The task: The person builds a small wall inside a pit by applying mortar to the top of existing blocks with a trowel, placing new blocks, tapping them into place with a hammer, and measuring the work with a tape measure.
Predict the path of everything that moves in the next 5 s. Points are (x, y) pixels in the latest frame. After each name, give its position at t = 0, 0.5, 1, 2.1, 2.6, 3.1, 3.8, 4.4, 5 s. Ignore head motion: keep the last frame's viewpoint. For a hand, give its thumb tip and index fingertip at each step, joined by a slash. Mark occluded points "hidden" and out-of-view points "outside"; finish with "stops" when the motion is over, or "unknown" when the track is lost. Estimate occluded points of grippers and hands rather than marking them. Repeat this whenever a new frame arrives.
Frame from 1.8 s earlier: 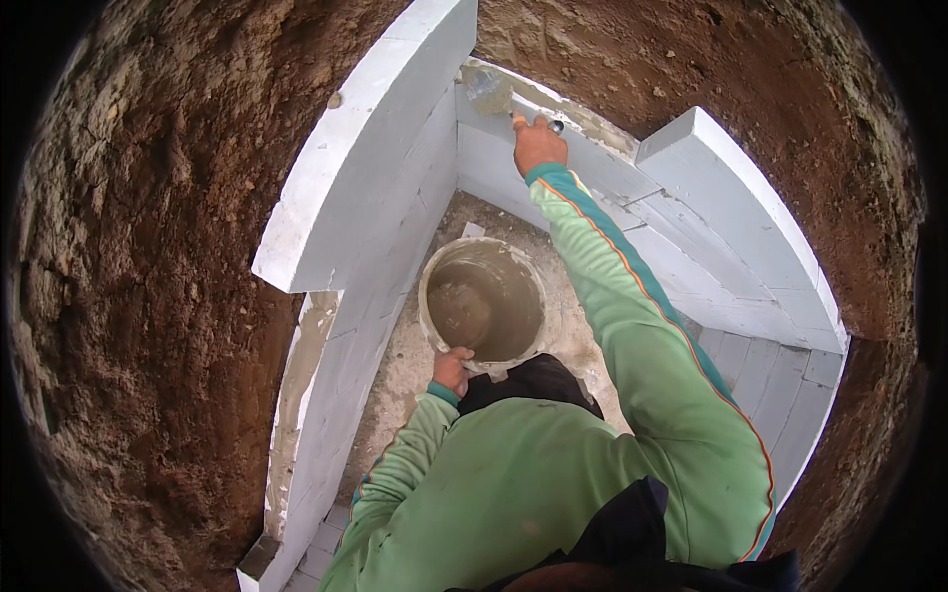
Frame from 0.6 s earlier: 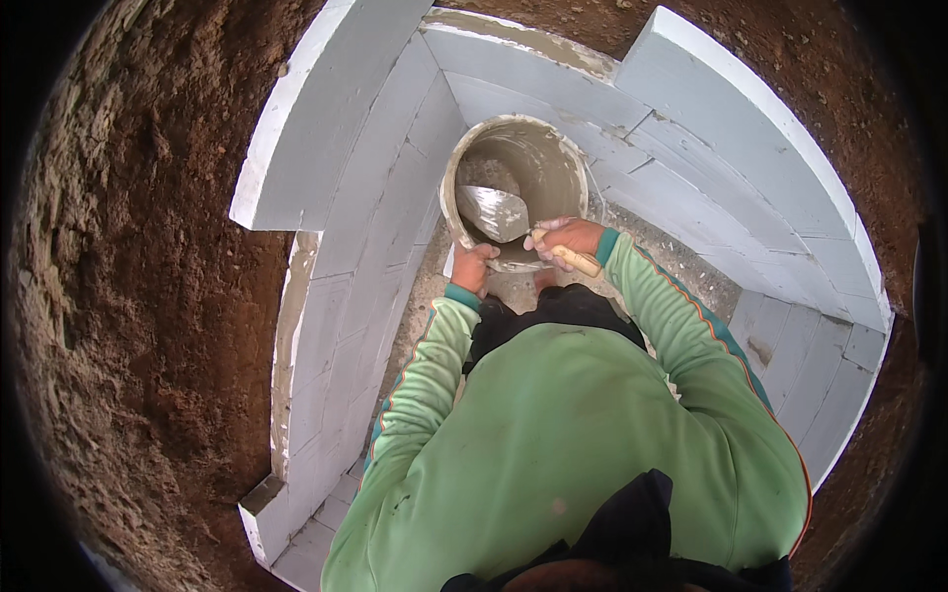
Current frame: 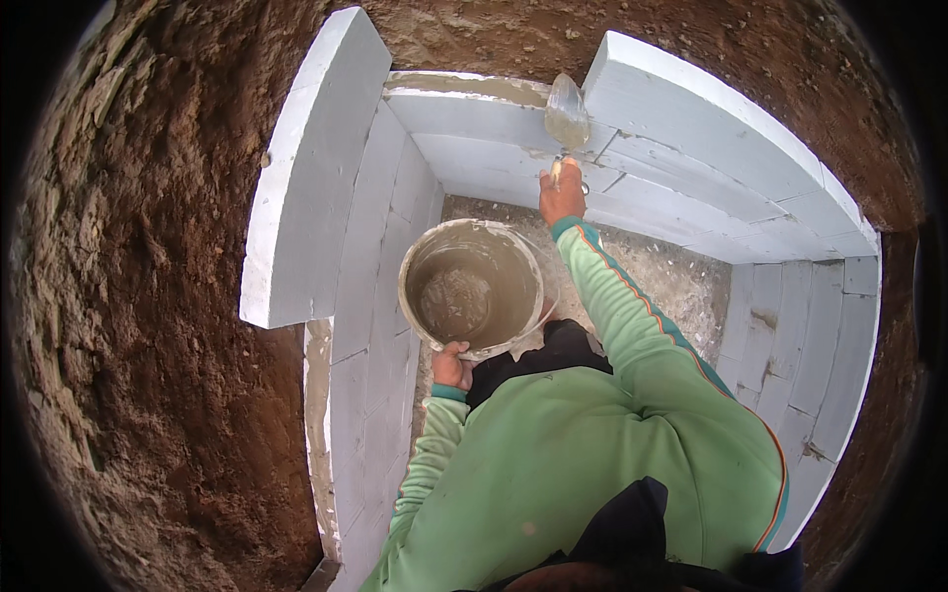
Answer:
mortar-stained bucket: (471, 289) (460, 295) (455, 268) (502, 216) (509, 256) (512, 246) (511, 234) (460, 288) (419, 305)
wooden-handled trowel: (564, 133) (535, 128) (545, 259) (532, 235) (582, 127) (626, 141) (503, 275) (405, 126) (308, 92)
left hand: (464, 346)/(454, 322) (450, 347)/(447, 326) (443, 321)/(438, 298) (496, 281)/(477, 256) (508, 310)/(491, 288) (507, 303)/(500, 283) (491, 304)/(479, 282) (465, 345)/(451, 324) (441, 344)/(439, 329)
right hand: (544, 176)/(558, 163) (518, 159)/(536, 147) (548, 272)/(560, 254) (548, 263)/(546, 252) (605, 129)/(594, 132) (663, 175)/(651, 178) (509, 292)/(512, 292) (405, 139)/(396, 142) (270, 96)/(300, 96)

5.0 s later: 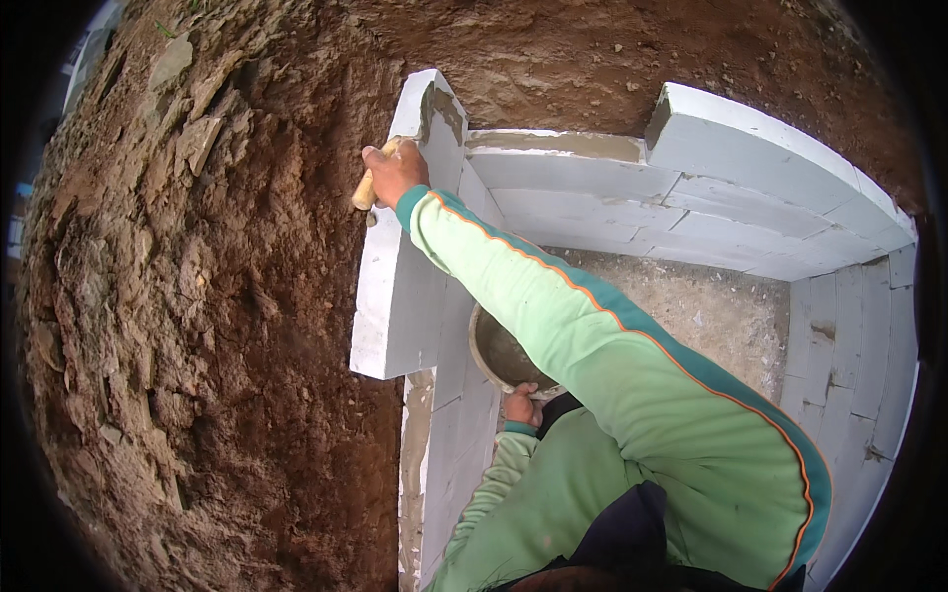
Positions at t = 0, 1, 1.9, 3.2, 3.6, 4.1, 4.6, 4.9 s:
mortar-stained bucket: (511, 351) (570, 383) (560, 418) stops
wooden-handled trowel: (397, 148) (575, 385) (558, 409) stops
white concrete block: hidden hidden (565, 320) (551, 50) (552, 57) (554, 70) (539, 97) (542, 107)
left hand: (533, 387)/(530, 373) (599, 426)/(592, 419) (594, 423)/(600, 416) (584, 84)/(544, 111) (578, 77)/(539, 105) (575, 87)/(541, 119) (578, 106)/(550, 133) (581, 111)/(553, 141)
right hand: (368, 153)/(395, 153) (599, 360)/(597, 360) (555, 317)/(572, 300) (526, 29)/(485, 17) (520, 35)/(475, 24) (524, 56)/(481, 38) (525, 91)/(486, 70) (526, 99)/(491, 76)

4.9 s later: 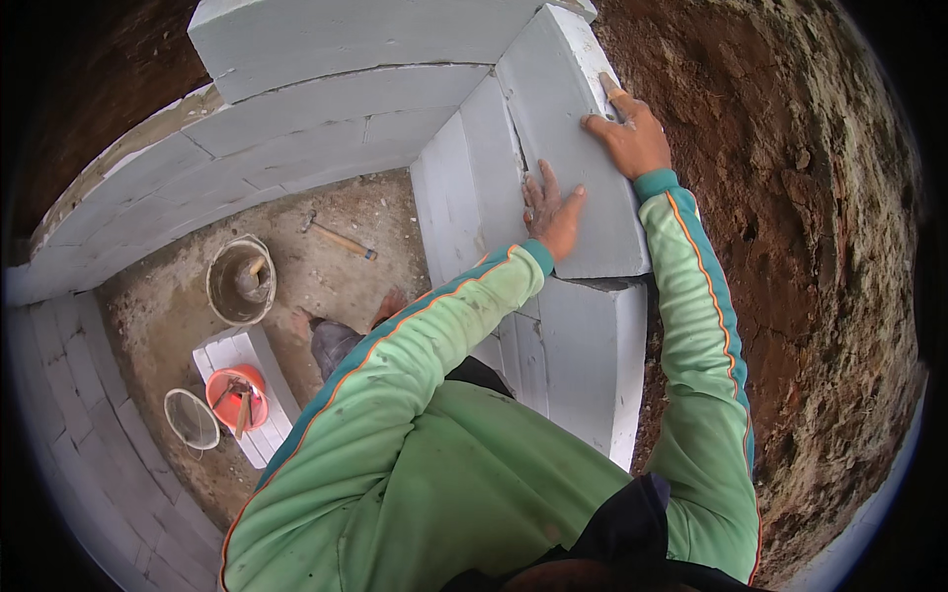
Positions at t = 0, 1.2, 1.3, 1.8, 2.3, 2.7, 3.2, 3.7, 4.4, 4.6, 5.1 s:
white concrete block: (575, 151) (564, 168) (567, 161) (566, 156) (565, 151) (574, 135) stops
ball-peen hammer: (338, 238) (338, 238) (338, 238) (338, 238) (338, 238) (338, 238) (339, 252) (423, 327) (695, 334) (656, 319) (640, 328)
left hand: (584, 190)/(537, 164) (560, 168)/(511, 165) (565, 187)/(517, 186) (575, 218)/(527, 207) (533, 269)/(496, 241) (342, 385)/(312, 358) (323, 390)/(298, 360) (329, 319)/(322, 278) (572, 241)/(632, 210) (575, 243)/(629, 214) (573, 242)/(627, 217)
right hand: (587, 120)/(606, 83) (588, 213)/(628, 158) (591, 211)/(629, 157) (597, 207)/(633, 155) (593, 207)/(628, 161) (366, 284)/(369, 270) (350, 273)/(353, 261) (415, 370)/(429, 360) (665, 397)/(694, 371) (650, 386)/(672, 357) (635, 387)/(659, 359)

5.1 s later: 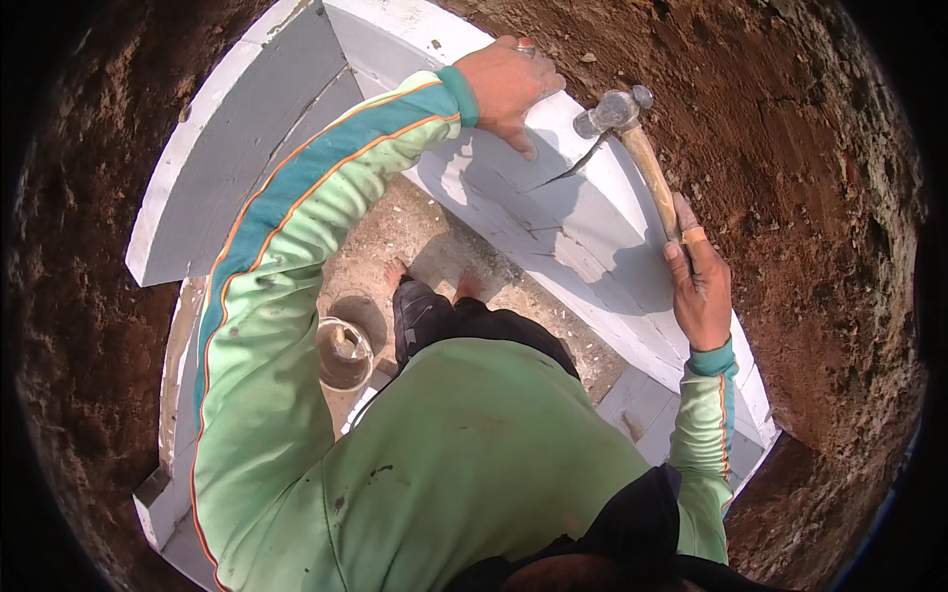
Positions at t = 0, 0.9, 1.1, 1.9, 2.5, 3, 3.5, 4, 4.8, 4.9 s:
ball-peen hammer: (652, 178) (638, 169) (640, 163) outside outside outside outside outside outside outside
left hand: (524, 148)/(556, 85) (523, 140)/(528, 73) (525, 140)/(529, 68) (278, 70)/(249, 44) (272, 67)/(251, 45) (194, 100)/(161, 64) (156, 269)/(141, 260) (188, 271)/(155, 247) (197, 264)/(164, 231) (197, 265)/(164, 231)
right hand: (675, 247)/(683, 203) (670, 247)/(681, 208) (673, 245)/(684, 208) outside outside outside outside outside outside outside

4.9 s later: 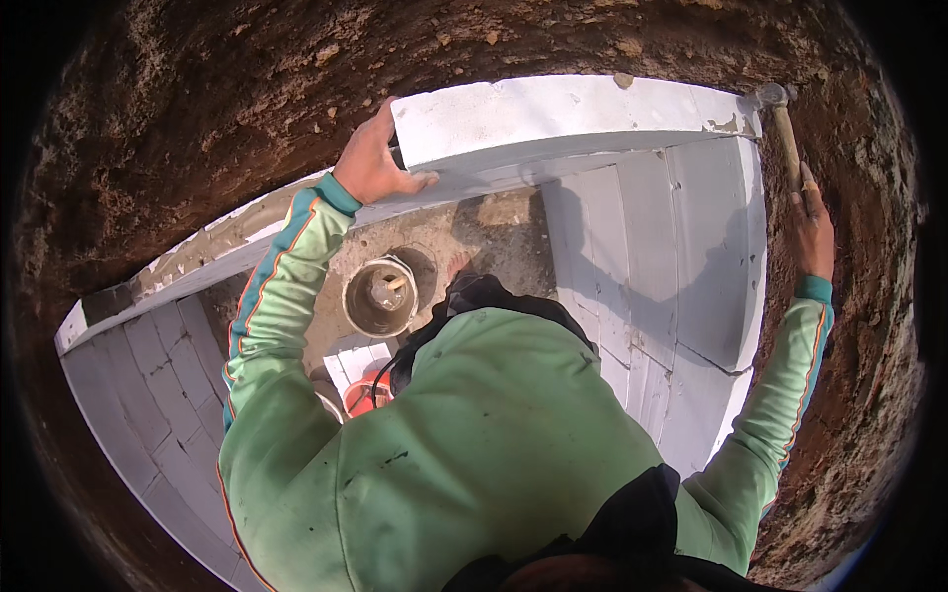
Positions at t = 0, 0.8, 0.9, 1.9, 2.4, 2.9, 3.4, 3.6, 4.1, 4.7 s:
ball-peen hammer: (787, 144) (498, 234) (505, 226) (433, 250) (765, 207) (792, 158) (634, 256) (588, 249) (579, 185) (597, 260)
left hand: (431, 178)/(415, 102) (429, 181)/(417, 104) (430, 180)/(418, 102) (418, 183)/(410, 112) (413, 183)/(412, 113) (417, 181)/(414, 111) (410, 187)/(418, 133) (404, 184)/(408, 136) (393, 184)/(397, 138) (417, 188)/(405, 126)
right hand: (797, 191)/(804, 164) (531, 254)/(533, 234) (536, 245)/(539, 226) (455, 284)/(463, 258) (751, 234)/(766, 202) (781, 171)/(783, 148) (638, 260)/(628, 249) (600, 232)/(594, 231) (599, 182)/(592, 179) (600, 243)/(593, 244)

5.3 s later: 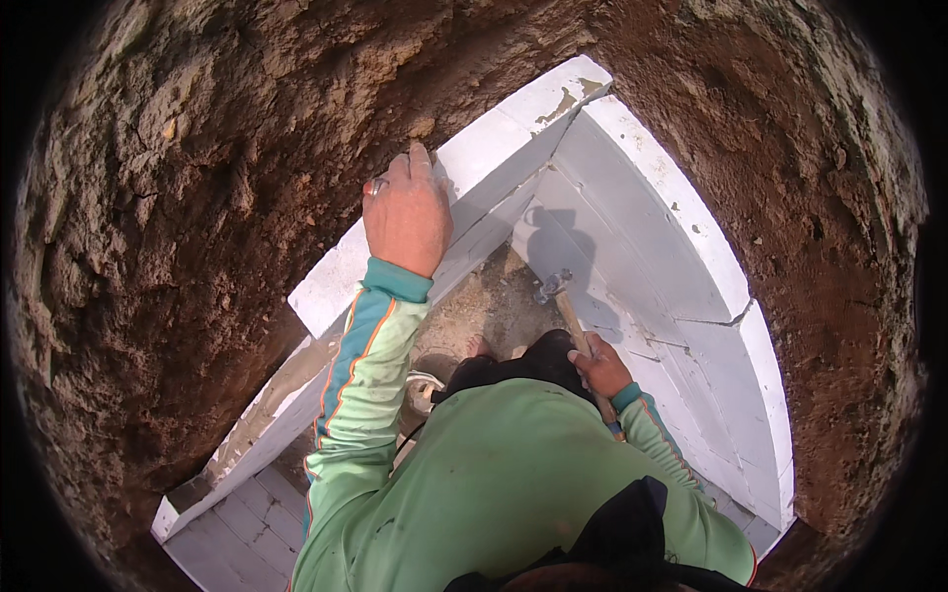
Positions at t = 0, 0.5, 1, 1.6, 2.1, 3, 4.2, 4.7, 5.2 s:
ball-peen hammer: (575, 329) (584, 331) (599, 334) (616, 293) (665, 168) (677, 172) (677, 172) (677, 172) (694, 157)
small tan stone: (431, 155) (507, 71) hidden hidden hidden hidden hidden hidden hidden
left hand: (429, 190)/(419, 158) (517, 87)/(508, 85) (516, 81)/(509, 75) (545, 94)/(522, 81) (551, 103)/(534, 86) (556, 125)/(537, 98) (546, 125)/(524, 94) (536, 121)/(519, 90) (533, 125)/(520, 92)
right hand: (573, 354)/(582, 354) (600, 366)/(603, 350) (617, 370)/(620, 350) (633, 348)/(636, 325) (686, 227)/(691, 185) unknown

